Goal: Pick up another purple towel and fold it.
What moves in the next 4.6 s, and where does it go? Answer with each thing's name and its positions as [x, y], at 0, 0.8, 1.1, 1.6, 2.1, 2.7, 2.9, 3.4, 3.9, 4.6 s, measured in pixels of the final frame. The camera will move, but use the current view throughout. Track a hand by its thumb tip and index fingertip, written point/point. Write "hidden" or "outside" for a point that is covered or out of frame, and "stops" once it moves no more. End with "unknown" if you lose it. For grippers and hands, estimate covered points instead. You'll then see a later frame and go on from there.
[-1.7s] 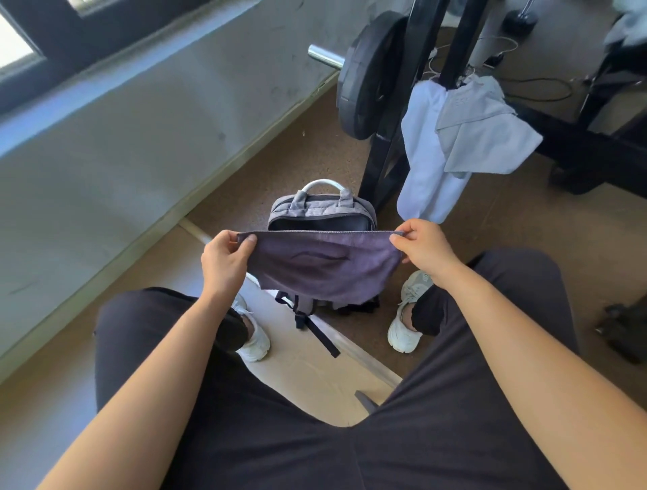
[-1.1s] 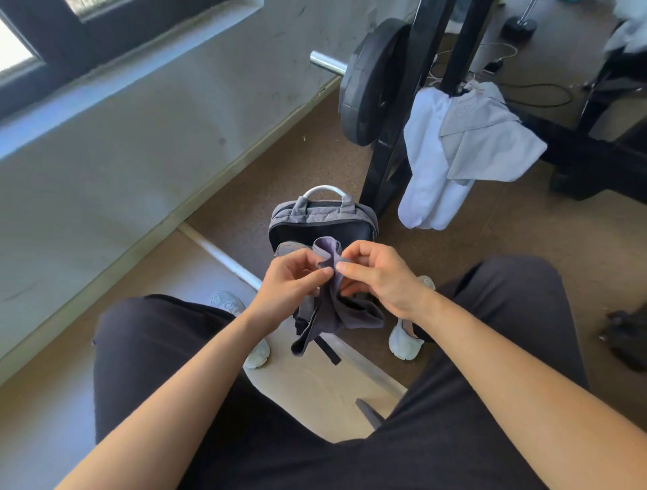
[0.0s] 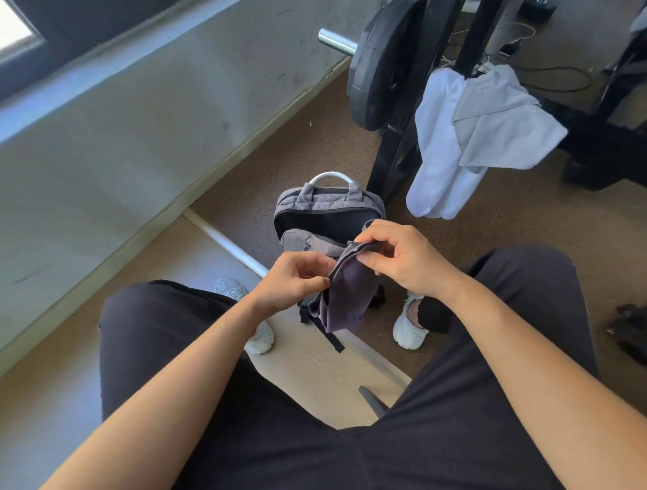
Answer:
purple towel: [349, 288] [361, 260] [370, 252] [386, 247] [398, 244] [379, 238] [366, 264] [358, 259] [350, 258] [344, 272]
left hand: [324, 282]/[339, 272] [310, 299]/[327, 289] [303, 302]/[331, 290] [350, 307]/[344, 285] [358, 286]/[356, 275] [307, 252]/[290, 247] [286, 259]/[294, 262] [298, 248]/[306, 248] [285, 227]/[274, 247] [321, 236]/[340, 255]
right hand: [359, 255]/[351, 247] [407, 217]/[401, 211] [422, 209]/[414, 210] [440, 201]/[430, 196] [455, 207]/[447, 198] [455, 192]/[455, 199] [441, 200]/[441, 213] [430, 209]/[425, 217] [415, 211]/[415, 224] [330, 252]/[340, 244]

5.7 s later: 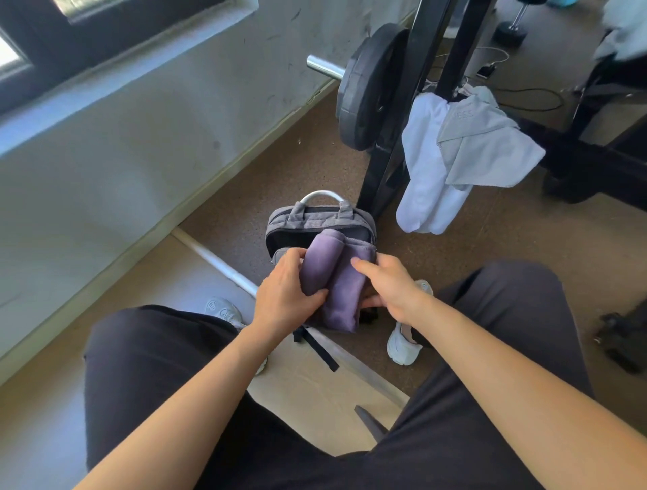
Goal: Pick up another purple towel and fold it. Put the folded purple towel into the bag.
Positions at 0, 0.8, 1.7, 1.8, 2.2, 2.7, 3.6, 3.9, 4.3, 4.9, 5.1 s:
purple towel: [337, 279] [345, 272] [333, 268] [327, 267] [345, 246] [327, 219] [326, 272] [335, 268] stops
gray towel: [487, 141] [487, 141] [487, 141] [487, 141] [487, 141] [487, 141] [487, 141] [487, 141] [487, 141] [484, 143] [531, 144]
gray backpack: [315, 226] [315, 226] [315, 226] [315, 226] [315, 226] [309, 243] [316, 248] [319, 248] [335, 256] stops
left hand: [324, 290]/[309, 258] [330, 265]/[319, 247] [315, 284]/[318, 260] [317, 281]/[320, 256] [309, 240]/[303, 236] [312, 283]/[306, 228] [318, 275]/[301, 221] [316, 253]/[311, 229] [367, 215]/[367, 220] [454, 145]/[459, 93] [446, 148]/[452, 97]
right hand: [354, 259]/[348, 259] [353, 247]/[347, 245] [344, 277]/[339, 220] [334, 293]/[318, 239] [346, 256]/[345, 239] [331, 230]/[332, 217] [336, 278]/[331, 255] [346, 247]/[341, 239] [427, 179]/[427, 178] [509, 145]/[495, 152] [579, 153]/[568, 150]

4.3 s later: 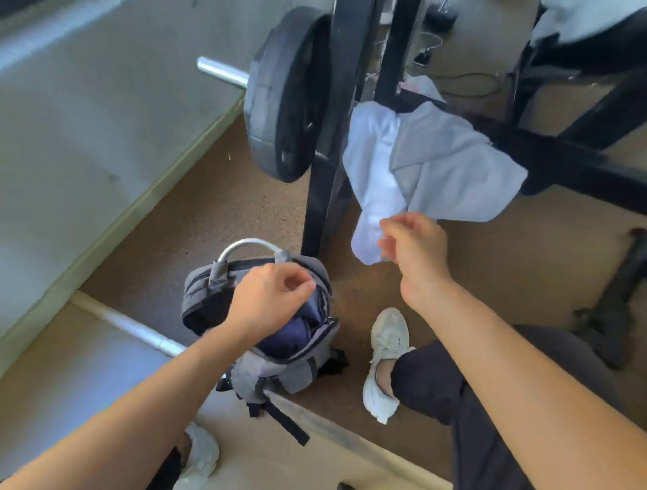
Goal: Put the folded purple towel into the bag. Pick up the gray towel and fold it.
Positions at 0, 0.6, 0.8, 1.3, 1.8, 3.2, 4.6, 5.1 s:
gray towel: [453, 167] [446, 164] [505, 165] [444, 269] [406, 275] [187, 438] [283, 444] [271, 441]
left hand: [312, 281]/[312, 288] [413, 174]/[410, 103] [403, 179]/[401, 108] [405, 208]/[414, 156] [384, 283]/[401, 267] outside/[18, 470] [266, 476]/[275, 411] [255, 432]/[271, 404]
right hand: [384, 224]/[384, 223] [483, 169]/[466, 179] [578, 178]/[562, 174] [490, 219]/[484, 225] [458, 222]/[434, 239] [290, 416]/[305, 433] [289, 431]/[275, 410] [268, 441]/[251, 421]

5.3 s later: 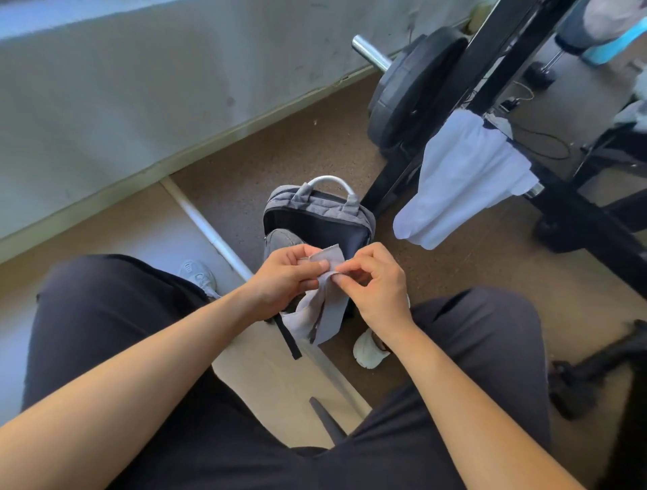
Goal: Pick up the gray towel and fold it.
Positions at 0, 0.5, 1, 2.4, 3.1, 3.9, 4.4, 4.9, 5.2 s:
gray towel: [321, 298] [320, 310] [325, 307] [369, 284] [329, 272] [329, 285] [328, 293] [329, 305] [334, 325]
left hand: [325, 269]/[329, 264] [328, 270]/[340, 267] [334, 279]/[332, 268] [301, 304]/[288, 309] [252, 237]/[257, 225] [252, 235]/[239, 250] [314, 271]/[302, 278] [337, 291]/[333, 293] [338, 297]/[338, 295]
right hand: [335, 275]/[338, 269] [340, 271]/[345, 271] [338, 278]/[334, 276] [440, 235]/[433, 234] [414, 269]/[409, 274] [419, 263]/[412, 273] [357, 280]/[360, 281] [345, 295]/[342, 285] [338, 302]/[330, 271]

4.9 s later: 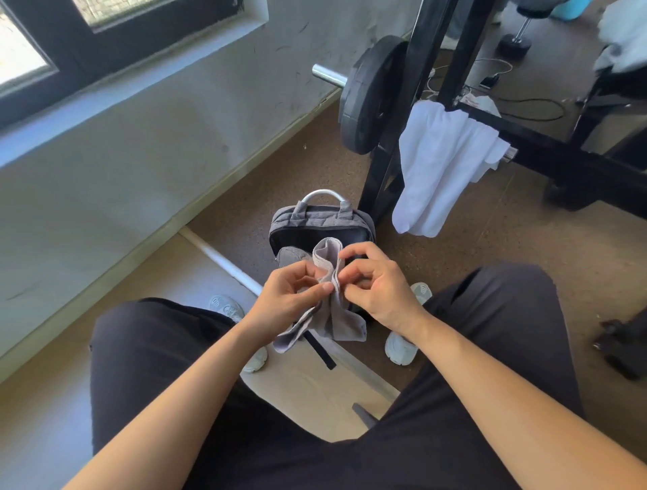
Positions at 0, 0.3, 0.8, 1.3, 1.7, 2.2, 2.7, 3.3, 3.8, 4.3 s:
gray towel: [329, 298] [336, 314] [352, 309] [347, 292] [366, 282] [367, 275] [377, 267] [344, 278] [358, 264] [348, 282]
left hand: [333, 284]/[328, 286] [334, 289]/[334, 287] [347, 293]/[343, 289] [307, 311]/[310, 315] [328, 344]/[323, 321] [335, 308]/[325, 285] [313, 306]/[311, 308] [257, 241]/[268, 252] [288, 261]/[294, 264] [309, 262]/[316, 255]
right hand: [343, 287]/[338, 279] [336, 294]/[323, 269] [353, 271]/[351, 268] [371, 257]/[367, 252] [399, 236]/[395, 234] [411, 234]/[403, 230] [439, 218]/[433, 215] [424, 222]/[422, 230] [435, 223]/[435, 230] [387, 244]/[385, 249]

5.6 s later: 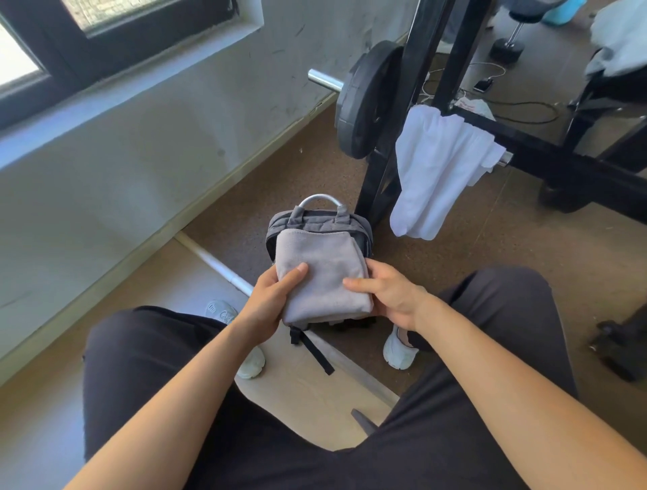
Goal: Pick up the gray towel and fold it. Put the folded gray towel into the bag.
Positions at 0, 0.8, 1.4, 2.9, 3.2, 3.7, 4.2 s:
gray towel: [321, 276] [321, 291] [331, 322] [320, 284] [324, 300] [317, 296] [322, 290]
gray backpack: [318, 224] [318, 224] [318, 224] [303, 214] stops
left hand: [307, 265]/[311, 264] [281, 268]/[294, 287] [323, 334]/[323, 313] [311, 285]/[312, 226] stops
right hand: [341, 282]/[337, 266] [352, 284]/[344, 279] [347, 301]/[365, 313] [332, 292]/[328, 279] [340, 306]/[332, 292] [330, 300]/[312, 290] [338, 297]/[323, 290]

